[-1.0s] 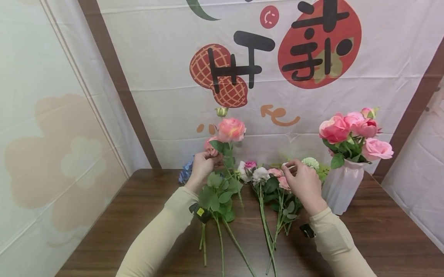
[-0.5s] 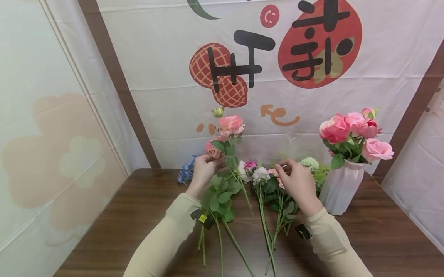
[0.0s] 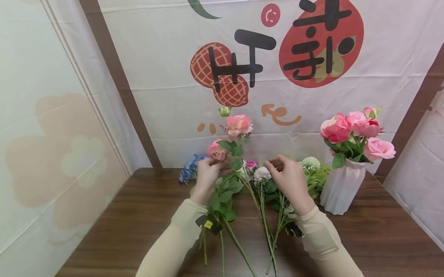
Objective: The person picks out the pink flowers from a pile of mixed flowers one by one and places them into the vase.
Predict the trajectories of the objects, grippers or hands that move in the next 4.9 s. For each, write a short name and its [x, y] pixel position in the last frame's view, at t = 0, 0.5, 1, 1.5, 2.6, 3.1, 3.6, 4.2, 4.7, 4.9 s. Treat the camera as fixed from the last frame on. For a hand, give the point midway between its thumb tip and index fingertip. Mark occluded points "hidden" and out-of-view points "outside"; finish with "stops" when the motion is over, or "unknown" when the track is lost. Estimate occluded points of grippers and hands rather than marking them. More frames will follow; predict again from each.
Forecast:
pink peony stem with bud: [234, 140] [238, 137] [243, 136] [245, 138] [263, 131] [270, 132] [285, 127] [294, 119] [298, 114] [299, 111]
left hand: [219, 159] [227, 156] [234, 154] [238, 157] [222, 158] [207, 164] [196, 169] [183, 175] [174, 178] [170, 180]
right hand: [257, 162] [251, 160] [248, 159] [250, 162] [269, 155] [283, 150] [298, 141] [308, 132] [309, 126] [308, 124]

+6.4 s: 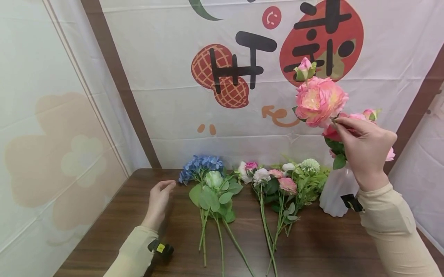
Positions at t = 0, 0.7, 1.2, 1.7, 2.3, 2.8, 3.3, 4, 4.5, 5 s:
pink peony stem with bud: [321, 105] [336, 104] [359, 105] [384, 107] [396, 110] [406, 113] [409, 125] [410, 126] [416, 136] [412, 132]
right hand: [327, 118] [336, 123] unknown

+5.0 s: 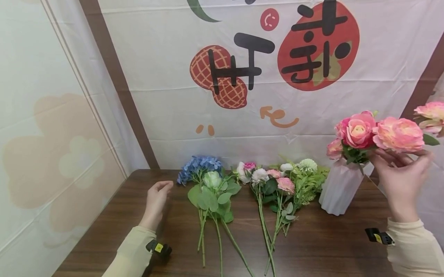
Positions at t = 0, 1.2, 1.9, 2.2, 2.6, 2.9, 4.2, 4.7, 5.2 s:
left hand: [162, 182] [162, 182] [162, 182] [163, 182] [168, 178] [181, 174] [234, 176] [262, 189] [271, 198]
right hand: [378, 146] [371, 150] [367, 152] [371, 154] [369, 161] [340, 170] [288, 171] stops

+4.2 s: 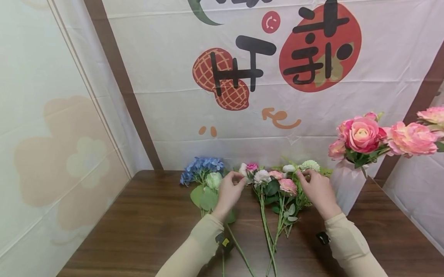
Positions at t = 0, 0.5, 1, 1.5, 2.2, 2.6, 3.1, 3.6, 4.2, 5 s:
pink peony stem with bud: [286, 193] [286, 193] [287, 193] [283, 193] [278, 185] [275, 176] [265, 164] [256, 159] [252, 154] [252, 153]
white flower stem: [262, 178] [262, 178] [262, 178] [261, 176] [257, 174] [266, 178] [279, 184] stops
left hand: [236, 177] [264, 190] [273, 199] [268, 198] [265, 194] [261, 182] [253, 173] [246, 169] [243, 167] [248, 164]
right hand: [290, 172] [288, 170] [290, 169] [289, 170] [289, 171] [288, 170] [287, 167] [276, 163] [265, 167] [259, 173]

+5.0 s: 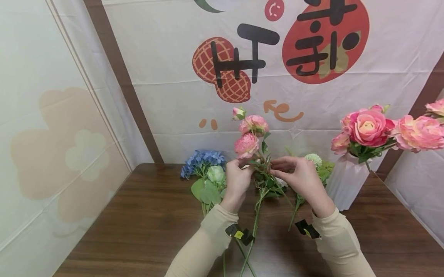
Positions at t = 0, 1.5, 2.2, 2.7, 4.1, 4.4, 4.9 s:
pink peony stem with bud: [253, 148] [276, 129] [288, 106] [283, 96] [330, 77] [347, 74] [360, 73]
left hand: [249, 158] [241, 160] [213, 165] [196, 171] [177, 175] stops
right hand: [261, 168] [277, 159] [292, 132] [292, 121] [321, 109] [331, 108] [344, 111]

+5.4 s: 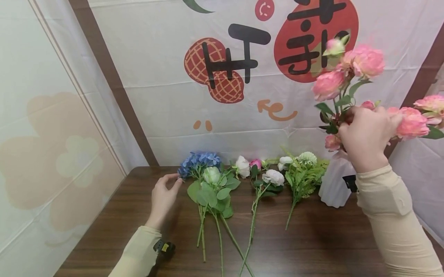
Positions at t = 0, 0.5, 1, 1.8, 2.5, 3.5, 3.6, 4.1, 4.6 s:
pink peony stem with bud: [345, 80] [346, 80] [329, 86] [333, 84] [326, 94] [321, 106] [319, 109] [322, 113] [330, 115]
left hand: [171, 177] [171, 177] [169, 179] [161, 182] stops
right hand: [339, 119] [342, 118] [340, 110] [344, 108] [338, 116] [329, 121] [329, 123] [338, 123] [343, 127]

